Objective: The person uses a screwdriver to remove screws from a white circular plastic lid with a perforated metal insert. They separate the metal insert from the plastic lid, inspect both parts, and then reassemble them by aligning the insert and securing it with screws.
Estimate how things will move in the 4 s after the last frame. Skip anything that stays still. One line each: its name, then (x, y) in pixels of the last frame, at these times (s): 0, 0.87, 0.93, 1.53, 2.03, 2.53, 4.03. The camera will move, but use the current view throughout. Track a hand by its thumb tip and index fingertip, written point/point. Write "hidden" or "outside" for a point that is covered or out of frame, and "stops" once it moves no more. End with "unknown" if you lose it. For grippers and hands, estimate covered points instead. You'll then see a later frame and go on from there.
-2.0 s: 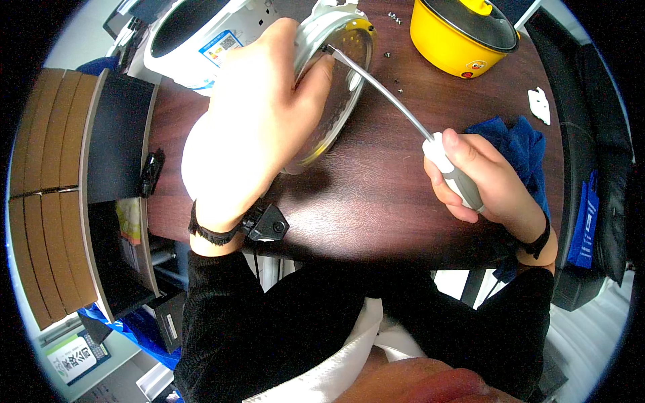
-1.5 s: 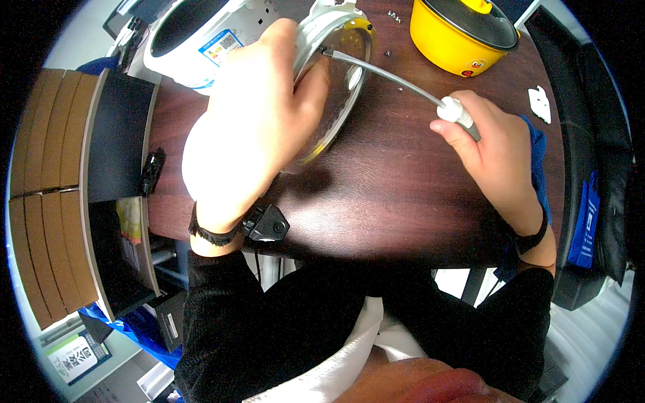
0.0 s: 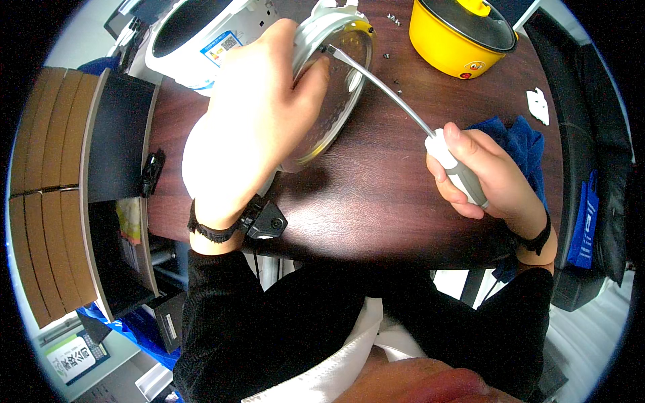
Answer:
screwdriver with gray and white handle: (435, 143) (454, 126) (453, 125) (438, 142) (436, 137) (454, 107) (456, 118)
right hand: (444, 121)/(441, 180) (454, 125)/(455, 152) (458, 117)/(453, 162) (449, 118)/(439, 181) (439, 126)/(442, 171) (445, 120)/(455, 103) (443, 135)/(457, 123)

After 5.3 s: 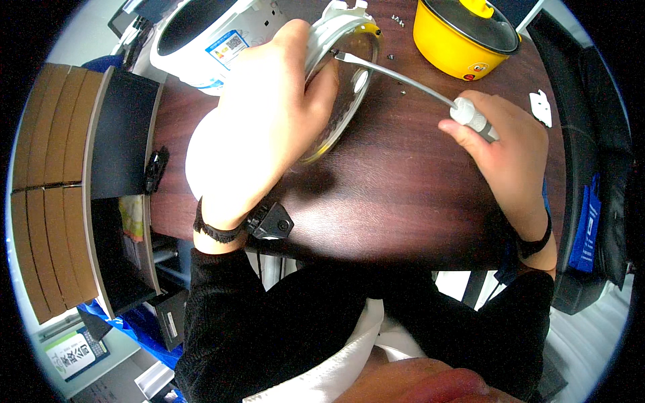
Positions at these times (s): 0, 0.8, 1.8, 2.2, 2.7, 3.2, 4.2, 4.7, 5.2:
screwdriver with gray and white handle: (460, 109) (442, 134) (442, 144) (443, 143) (458, 114) (453, 133) (442, 142) (448, 142) (456, 114)
right hand: (443, 128)/(465, 106) (448, 117)/(448, 169) (448, 118)/(451, 186) (449, 116)/(451, 184) (442, 133)/(467, 119) (455, 125)/(452, 170) (441, 128)/(440, 180) (445, 134)/(449, 177) (439, 133)/(461, 113)

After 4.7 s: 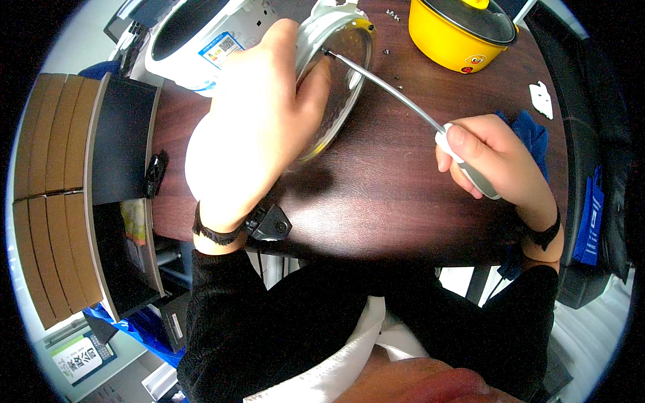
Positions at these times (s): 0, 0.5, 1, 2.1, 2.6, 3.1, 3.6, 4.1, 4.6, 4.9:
white round lid with perforated metal insert: (331, 85) (332, 83) (327, 85) (323, 83) (324, 85) (348, 34) (335, 27) (334, 30) (315, 90) (319, 93)
screwdriver with gray and white handle: (445, 136) (453, 107) (457, 118) (445, 127) (435, 146) (433, 140) stops
small dark screw: (326, 51) (326, 49) (322, 48) (320, 45) (317, 40) hidden hidden hidden hidden hidden
left hand: (322, 65)/(293, 30) (322, 65)/(290, 36) (324, 63)/(288, 26) (320, 57)/(291, 32) (331, 54)/(303, 42) (343, 50)/(321, 47) (334, 62)/(312, 52) (330, 61)/(308, 52) (293, 49)/(273, 46) (295, 47)/(275, 45)
right hand: (443, 127)/(449, 171) (437, 127)/(460, 106) (457, 113)/(457, 153) (438, 145)/(460, 145) (442, 161)/(449, 143) (428, 126)/(434, 115) (345, 65)/(359, 58) (349, 66)/(358, 54) (418, 88)/(429, 87) (411, 78)/(425, 91)

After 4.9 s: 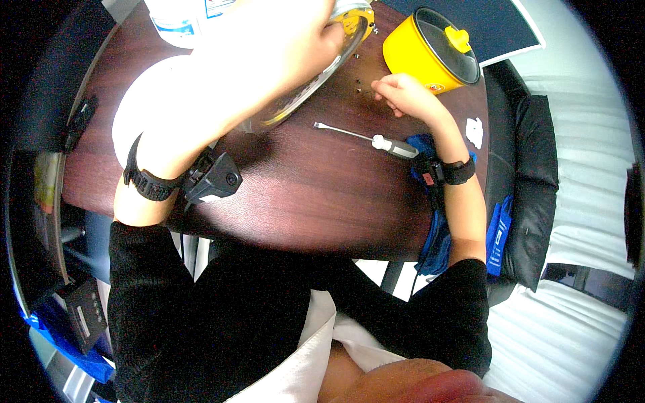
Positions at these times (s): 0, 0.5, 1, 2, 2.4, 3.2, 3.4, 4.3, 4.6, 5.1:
white round lid with perforated metal insert: (322, 69) (337, 50) (352, 39) (339, 64) (333, 59) (330, 63) (332, 63) (338, 67) stops
screwdriver with gray and white handle: (378, 142) (378, 142) (378, 142) (378, 142) (378, 142) (431, 159) (443, 125) (416, 136) (410, 138) (410, 142)
left hand: (326, 20)/(309, 10) (377, 6)/outside outside (355, 31)/(345, 20) (343, 37)/(330, 20) (365, 30)/(340, 17) (365, 31)/(338, 18) (369, 32)/(344, 19) (373, 31)/(349, 14) (367, 38)/(342, 17)
right hand: (373, 86)/(379, 100) (393, 61)/(384, 65) (425, 54)/(411, 58) (409, 66)/(410, 65) (403, 140)/(414, 122) (440, 173)/(430, 171) (445, 133)/(430, 144) (419, 142)/(405, 159) (417, 144)/(400, 161) (417, 144)/(399, 165)

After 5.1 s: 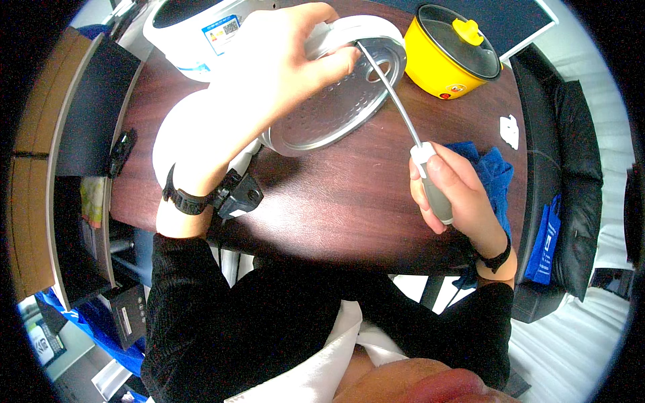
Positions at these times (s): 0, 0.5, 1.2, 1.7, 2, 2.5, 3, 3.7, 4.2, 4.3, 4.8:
white round lid with perforated metal insert: (333, 89) (343, 85) (324, 111) (321, 117) (322, 116) (318, 115) (344, 93) (339, 97) (349, 91) (357, 90) (351, 85)
screwdriver with gray and white handle: (421, 152) (436, 132) (424, 168) (427, 156) (446, 147) (417, 174) (427, 184) (423, 178) (431, 167) (436, 172) (436, 175)
left hand: (349, 53)/(325, 36) (349, 62)/(326, 23) (351, 76)/(355, 25) (326, 75)/(345, 31) (322, 75)/(341, 32) (321, 74)/(309, 33) (340, 72)/(325, 25) (334, 73)/(322, 28) (355, 65)/(334, 23) (365, 63)/(338, 15) (352, 61)/(326, 8)
right hand: (427, 154)/(413, 178) (426, 146)/(438, 141) (433, 164)/(414, 190) (418, 170)/(424, 154) (432, 160)/(448, 137) (430, 157)/(403, 204) (434, 176)/(410, 216) (425, 176)/(413, 206) (434, 164)/(419, 198) (444, 159)/(422, 204) (446, 163)/(422, 207)

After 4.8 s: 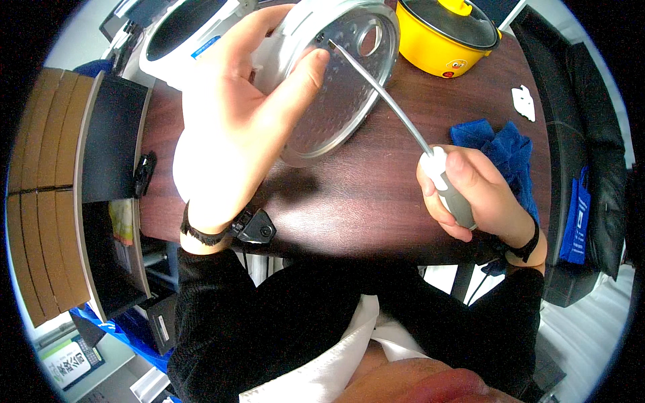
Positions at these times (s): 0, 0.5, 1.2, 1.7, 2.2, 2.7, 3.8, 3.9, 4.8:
white round lid with perforated metal insert: (331, 83) (332, 82) (328, 79) (333, 85) (324, 103) stops
screwdriver with gray and white handle: (432, 159) (430, 159) (436, 132) (427, 148) (431, 153) (431, 156) (429, 157) (429, 157) (426, 145)
left hand: (324, 60)/(289, 15) (330, 63)/(301, 17) (311, 69)/(294, 24) (322, 64)/(303, 25) (315, 73)/(301, 39) (323, 77)/(301, 38) (314, 74)/(292, 38) (315, 74)/(292, 38) (320, 74)/(297, 38)
right hand: (445, 145)/(428, 194) (439, 150)/(425, 191) (422, 144)/(444, 133) (432, 140)/(431, 184) (438, 135)/(434, 187) (440, 134)/(438, 196) (441, 132)/(430, 196) (442, 132)/(431, 196) (425, 143)/(434, 167)

